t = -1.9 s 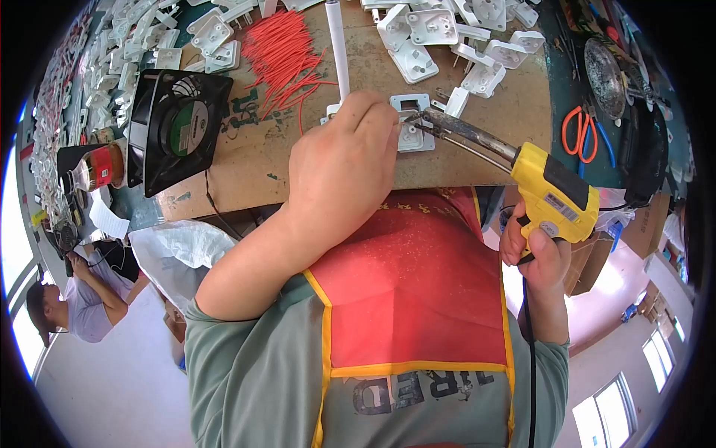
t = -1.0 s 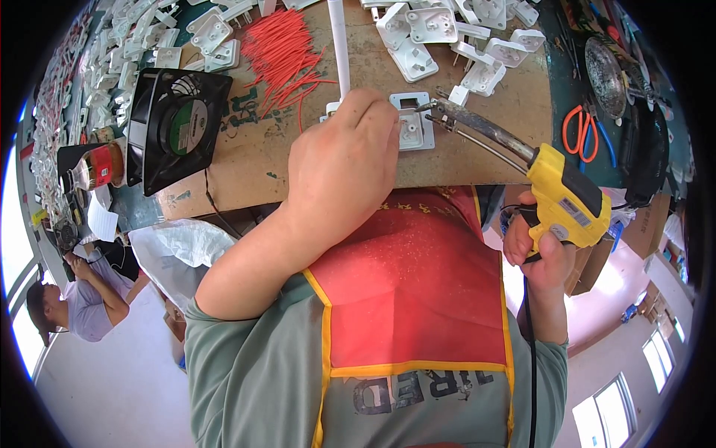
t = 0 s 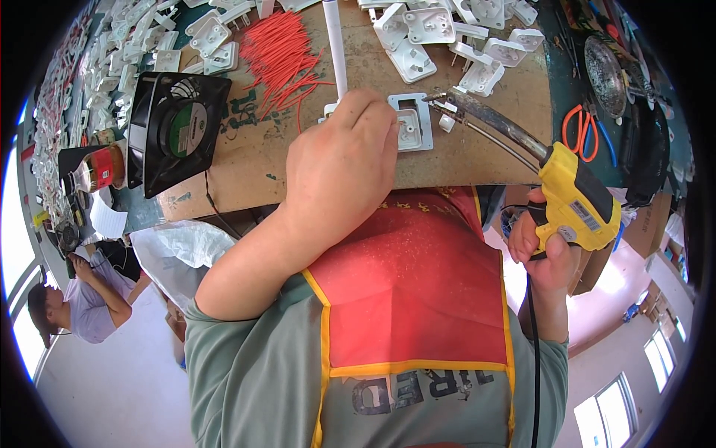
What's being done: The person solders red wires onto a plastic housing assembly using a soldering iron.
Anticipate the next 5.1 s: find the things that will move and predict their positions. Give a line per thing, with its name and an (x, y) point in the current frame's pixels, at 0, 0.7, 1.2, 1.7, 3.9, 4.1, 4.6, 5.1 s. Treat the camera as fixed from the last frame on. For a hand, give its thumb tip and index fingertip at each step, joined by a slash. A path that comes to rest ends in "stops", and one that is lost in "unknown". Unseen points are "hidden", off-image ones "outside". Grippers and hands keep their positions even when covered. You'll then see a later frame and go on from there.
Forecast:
yellow soldering gun: (565, 183) (567, 181) (555, 185) (541, 182) (531, 176) (530, 175) (561, 174) (561, 179)
right hand: (560, 243)/(528, 187) (563, 243)/(530, 187) (554, 248)/(518, 191) (544, 247)/(510, 188) (532, 233)/(511, 198) (532, 234)/(507, 194) (548, 260)/(522, 161) (539, 247)/(525, 190)

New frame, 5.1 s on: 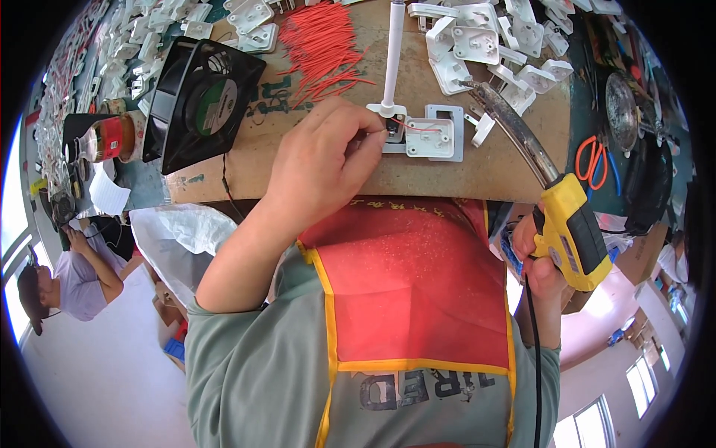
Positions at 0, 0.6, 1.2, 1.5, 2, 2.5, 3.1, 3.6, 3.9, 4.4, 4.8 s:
yellow soldering gun: (566, 211) (561, 214) (569, 214) (568, 213) (557, 219) (527, 225) (525, 225) (519, 222) (518, 221) (517, 217) (533, 219)
short red wire: hidden hidden hidden hidden (337, 119) (392, 130) (391, 129) hidden hidden hidden hidden
left hand: (375, 138)/(372, 133) (381, 137)/(376, 131) (353, 101)/(344, 94) (340, 74)/(335, 69) (332, 102)/(331, 89) (380, 151)/(382, 141) (377, 148)/(382, 138) (380, 140)/(381, 134) stops
right hand: (540, 271)/(531, 217) (532, 277)/(534, 210) (545, 278)/(539, 195) (545, 278)/(536, 194) (537, 282)/(527, 209) (511, 283)/(500, 222) (503, 278)/(502, 223) (500, 271)/(493, 232) (498, 269)/(491, 231) (497, 270)/(491, 227) (508, 274)/(506, 219)

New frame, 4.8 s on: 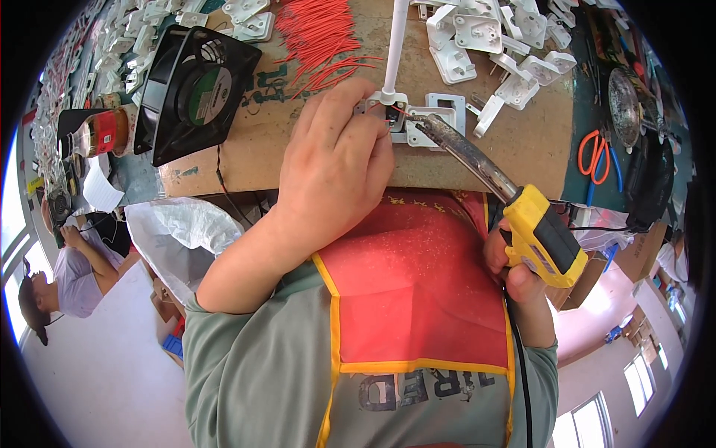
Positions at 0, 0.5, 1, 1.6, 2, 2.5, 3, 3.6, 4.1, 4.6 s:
yellow soldering gun: (533, 218) (549, 220) (560, 222) (566, 234) (550, 242) (543, 239) stops
short red wire: hidden hidden (378, 136) (432, 139) (437, 135) stops
left hand: (377, 134)/(377, 130) (375, 135)/(374, 130) (350, 143)/(351, 127) (415, 142)/(417, 129) (419, 135)/(415, 128) stops
right hand: (506, 275)/(504, 218) (529, 283)/(515, 213) (541, 283)/(524, 212) (545, 292)/(532, 224) (529, 291)/(521, 241) (519, 286)/(516, 249) (515, 285)/(512, 253) (514, 283)/(513, 253) (513, 282)/(512, 252) (517, 282)/(515, 246)

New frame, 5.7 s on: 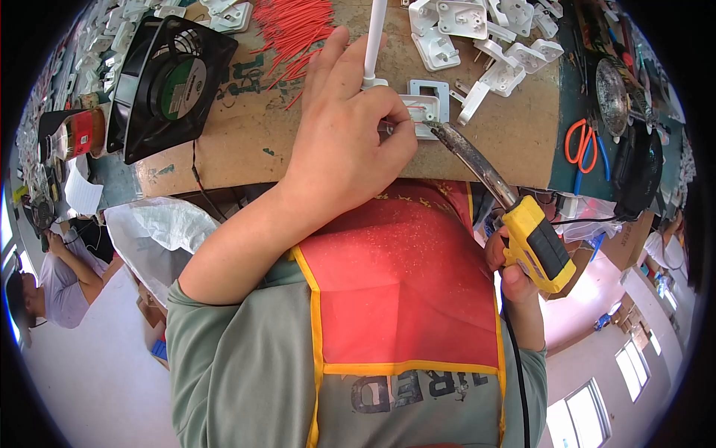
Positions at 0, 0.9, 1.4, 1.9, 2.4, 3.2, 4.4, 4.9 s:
yellow soldering gun: (528, 228) (640, 201) (631, 180) (629, 181) (607, 167) (602, 149) (594, 144) (595, 142)
white switch housing with tube: (370, 68) (370, 68) (370, 68) (370, 68) (371, 70) (162, 205) hidden hidden
white plug base: (421, 115) (421, 115) (421, 115) (421, 115) (422, 123) (290, 188) hidden hidden
right hand: (505, 271)/(499, 236) (616, 204)/(620, 184) (625, 207)/(612, 177) (625, 214)/(609, 184) (600, 207)/(579, 159) (593, 187)/(574, 139) (586, 178)/(564, 135) (588, 180)/(561, 134)

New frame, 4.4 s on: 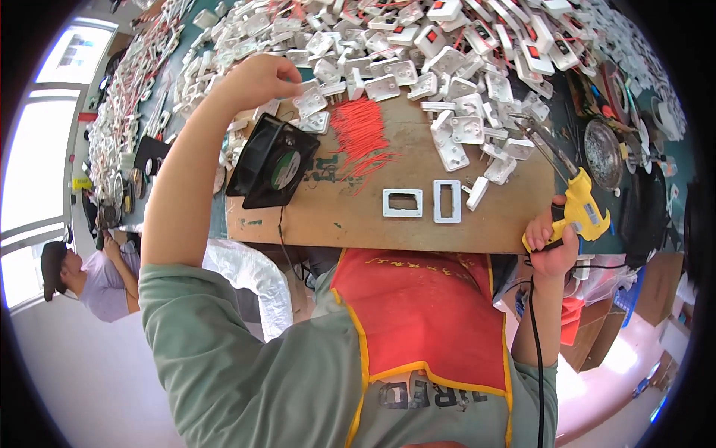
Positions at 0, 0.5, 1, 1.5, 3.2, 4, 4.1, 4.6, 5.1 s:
white plug base: (310, 102) (308, 98) (320, 80) (434, 205) (440, 209) stops
left hand: (297, 87)/(292, 82) (297, 96)/(295, 89) (298, 84)/(295, 78) (422, 194)/(418, 190) (283, 2)/(277, 7) outside outside outside outside

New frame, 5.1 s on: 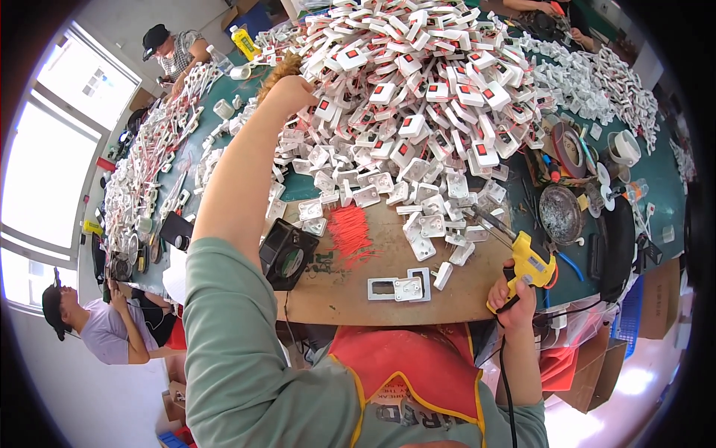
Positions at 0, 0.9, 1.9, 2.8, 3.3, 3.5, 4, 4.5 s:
yellow soldering gun: (525, 254) (530, 252) (532, 256) (503, 315) (500, 314) (497, 314) stops
left hand: (318, 98)/(309, 97) (366, 280)/(364, 271) (391, 322)/(402, 315) (406, 293)/(408, 287) unknown
right hand: (523, 283)/(508, 263) (528, 280)/(508, 260) (529, 284)/(509, 263) (499, 350)/(495, 318) (494, 349)/(490, 323) (493, 349)/(488, 324) stops

